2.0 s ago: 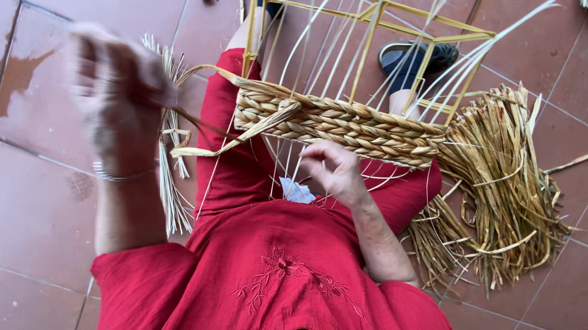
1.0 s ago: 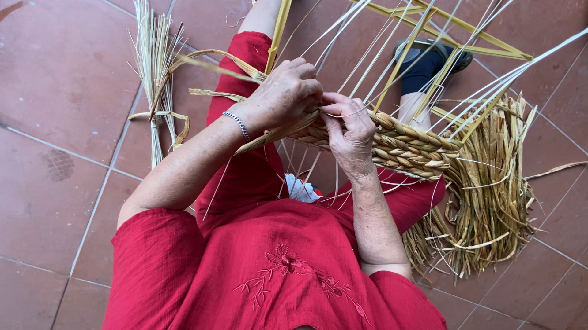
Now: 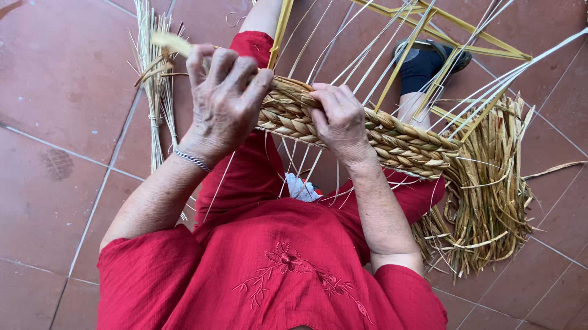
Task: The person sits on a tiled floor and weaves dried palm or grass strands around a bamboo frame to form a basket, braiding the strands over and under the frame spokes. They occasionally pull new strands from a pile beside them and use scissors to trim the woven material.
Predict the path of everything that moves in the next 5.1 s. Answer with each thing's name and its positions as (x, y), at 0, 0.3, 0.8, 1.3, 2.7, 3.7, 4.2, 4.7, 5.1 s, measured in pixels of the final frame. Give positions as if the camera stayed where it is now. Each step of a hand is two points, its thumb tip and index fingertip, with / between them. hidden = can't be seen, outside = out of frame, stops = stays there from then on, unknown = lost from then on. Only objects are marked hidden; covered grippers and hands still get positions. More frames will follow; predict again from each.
dried palm weaving strand: (188, 48) (237, 77) (266, 55) (283, 13) (209, 57) (204, 97) (250, 74) (289, 38) (272, 24)
left hand: (258, 86)/(265, 74) (288, 123)/(300, 103) (280, 121)/(290, 105) (299, 78)/(303, 55) (258, 90)/(254, 84) (261, 118)/(260, 107) (231, 65)/(220, 62) (284, 88)/(282, 80) (255, 36)/(262, 38)
right hand: (315, 106)/(314, 94) (326, 103)/(320, 90) (319, 95)/(321, 87) (322, 99)/(320, 82) (310, 83)/(314, 89) (303, 84)/(302, 76) (292, 104)/(288, 87) (307, 85)/(305, 81) (306, 81)/(305, 75)

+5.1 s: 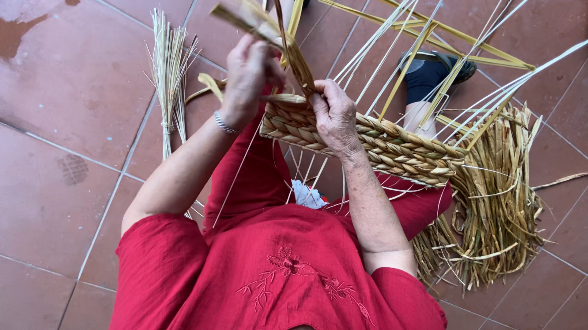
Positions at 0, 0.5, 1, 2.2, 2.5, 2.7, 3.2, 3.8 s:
dried palm weaving strand: (280, 39) (265, 65) (265, 121) (255, 44) (274, 39) (270, 42) (271, 20) outside
left hand: (264, 49)/(270, 51) (274, 109)/(268, 54) (267, 100)/(260, 96) (289, 82)/(288, 57) (273, 63)/(266, 58) (236, 74)/(229, 76) (272, 68)/(277, 60) (267, 53)/(271, 39)
right hand: (313, 92)/(311, 86) (298, 102)/(292, 96) (297, 86)/(301, 92) (297, 98)/(294, 89) (297, 91)/(297, 84) (299, 86)/(298, 81) (299, 76)/(302, 56) (287, 81)/(288, 67)

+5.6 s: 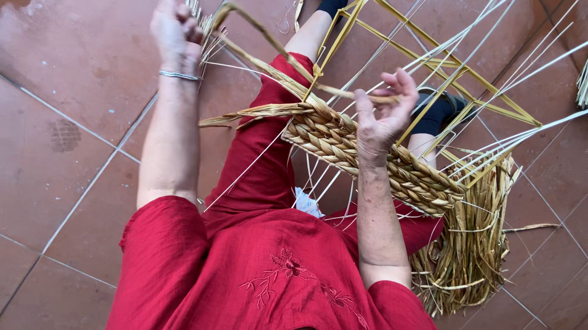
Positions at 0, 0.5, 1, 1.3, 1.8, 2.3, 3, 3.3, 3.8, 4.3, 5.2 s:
dried palm weaving strand: (294, 62) (298, 64) (282, 76) (296, 85) (280, 83) (270, 173) (302, 168) (318, 175) (336, 179) (337, 179) (339, 187)
left hand: outside (305, 79)/(327, 67) (281, 17)/(266, 1) (297, 98)/(293, 86) (281, 88)/(261, 82) (311, 193)/(323, 171) (263, 125)/(225, 81) (267, 117)/(253, 96) (286, 110)/(288, 109) (311, 96)/(316, 90) (307, 84)/(291, 62)
right hand: (360, 93)/(394, 74) (340, 93)/(347, 92) (308, 108)/(309, 94) (309, 119)/(299, 99) (309, 117)/(307, 101) (325, 121)/(316, 125) (337, 119)/(324, 120) (352, 127)/(337, 118) (363, 144)/(361, 141) (360, 147)/(356, 147) (353, 156)/(348, 159)

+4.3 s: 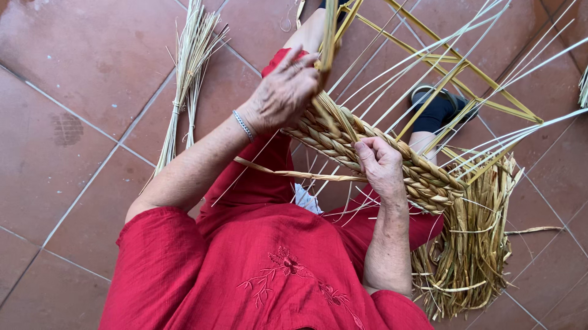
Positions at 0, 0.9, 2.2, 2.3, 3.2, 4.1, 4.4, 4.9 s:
partly woven basket on bamboo frame: (375, 154) (376, 152) (374, 145) (374, 145) (376, 155) (328, 163) (304, 158) (304, 156)
dried palm weaving strand: (335, 177) (338, 184) (342, 184) (345, 186) (326, 111) (212, 123) (222, 79) (220, 73)
left hand: (309, 93)/(314, 87) (305, 81)/(290, 59) (315, 77)/(323, 86) (307, 79)/(317, 77) (317, 89)/(323, 95) (264, 98)/(268, 104) (238, 93)/(239, 101) (241, 93)/(241, 98)
right hand: (359, 144)/(355, 144) (351, 153)/(347, 156) (337, 90)/(337, 84) (337, 89)/(338, 86) (422, 157)/(442, 171) (463, 225)/(465, 221) (454, 209)/(472, 195) (471, 211)/(479, 214)

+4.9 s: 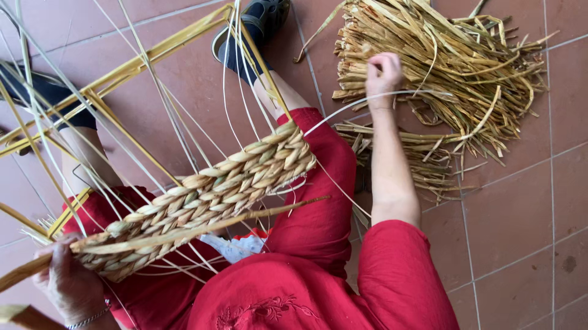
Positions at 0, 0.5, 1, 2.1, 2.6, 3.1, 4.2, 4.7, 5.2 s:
partly woven basket on bamboo frame: (198, 197) (210, 170) (168, 190) (176, 180) (164, 188) (174, 179) (175, 184) (181, 177) (189, 169)
dried palm weaving strand: (20, 273) (134, 265) (138, 275) (112, 180) (26, 183) (84, 164) (116, 145) stops
left hand: (67, 250)/(72, 253) (95, 215)/(85, 213) (99, 214)/(70, 213) (85, 205)/(66, 195) (94, 185)/(71, 183) (91, 191)/(79, 193) (105, 170)/(86, 164) (107, 171)/(69, 159) (130, 150)/(126, 154)
right hand: (367, 51)/(371, 47) (408, 68)/(418, 53) (61, 222)/(67, 214) (102, 174)/(89, 157) (64, 224)/(52, 220) (113, 110)/(78, 60) (103, 216)/(100, 195) (119, 198)/(98, 192) (121, 180)/(109, 175)

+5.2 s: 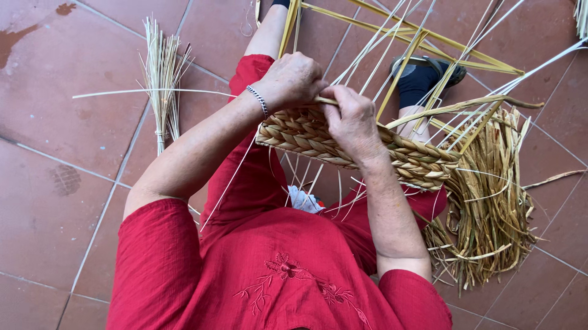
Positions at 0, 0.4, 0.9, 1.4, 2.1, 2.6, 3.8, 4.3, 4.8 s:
left hand: (323, 87)/(313, 84) (305, 93)/(313, 89) (309, 102)/(315, 95) (306, 110)/(317, 81) (297, 90)/(308, 78) (297, 125)/(298, 118) (311, 88)/(306, 86) (306, 96)/(312, 48) (313, 96)/(312, 94)
right hand: (324, 104)/(324, 94) (321, 107)/(324, 97) (327, 100)/(319, 87) (329, 94)/(324, 91) (336, 108)/(337, 107) (314, 102)/(323, 98) (371, 154)/(375, 152) (467, 178)/(487, 190) (334, 152)/(337, 149)

